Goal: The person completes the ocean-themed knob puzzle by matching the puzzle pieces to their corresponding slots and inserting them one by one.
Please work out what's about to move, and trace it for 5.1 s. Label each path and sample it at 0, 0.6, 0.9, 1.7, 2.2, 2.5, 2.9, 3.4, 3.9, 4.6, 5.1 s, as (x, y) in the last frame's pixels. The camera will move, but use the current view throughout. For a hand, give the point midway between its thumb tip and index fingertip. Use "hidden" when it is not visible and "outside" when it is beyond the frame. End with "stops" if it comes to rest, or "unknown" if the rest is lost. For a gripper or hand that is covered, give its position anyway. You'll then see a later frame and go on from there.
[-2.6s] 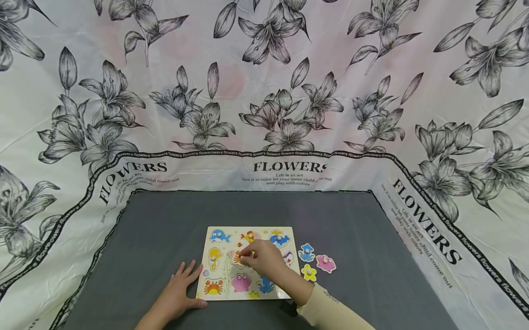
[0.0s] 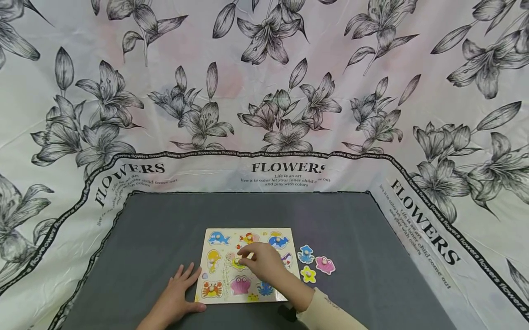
pink shell puzzle piece: (325, 265) (325, 265) (324, 265) (322, 264) (321, 261) (314, 255) (300, 251) (277, 255) (255, 264) (239, 278) (236, 284)
right hand: (243, 258) (290, 242) (307, 243) (327, 259) (325, 256) (317, 251) (302, 247) (279, 252) (258, 261) (241, 274) (237, 280)

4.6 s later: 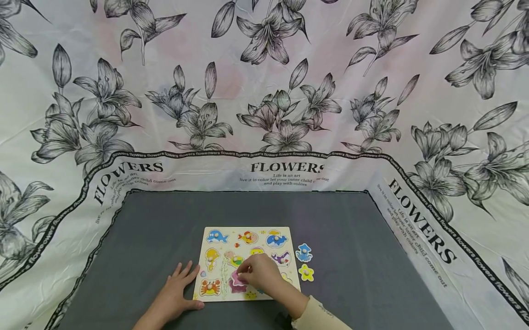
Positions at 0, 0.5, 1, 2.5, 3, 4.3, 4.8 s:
right hand: (241, 274) (237, 280) (238, 281) (282, 253) (306, 247) stops

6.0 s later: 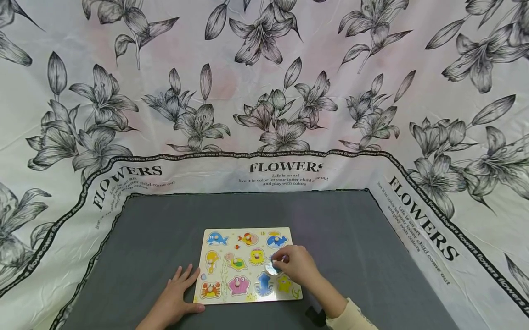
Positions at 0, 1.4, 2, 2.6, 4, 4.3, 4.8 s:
blue squid puzzle piece: (274, 266) (261, 284) stops
yellow starfish puzzle piece: (307, 273) (307, 273) (307, 273) hidden (303, 271) (300, 270) (288, 275)
right hand: (277, 261) (263, 278) (263, 278) (283, 263) (306, 269) (303, 268) (291, 271)

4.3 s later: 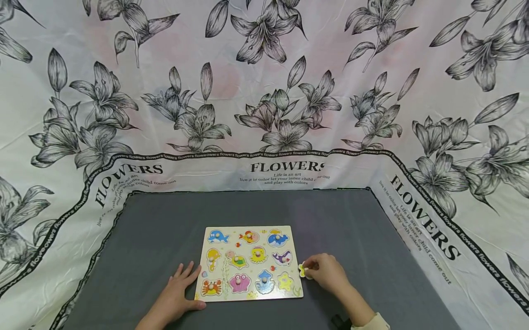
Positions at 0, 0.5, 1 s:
yellow starfish puzzle piece: (303, 270) (292, 276) (284, 283)
right hand: (307, 269) (295, 273) (287, 280)

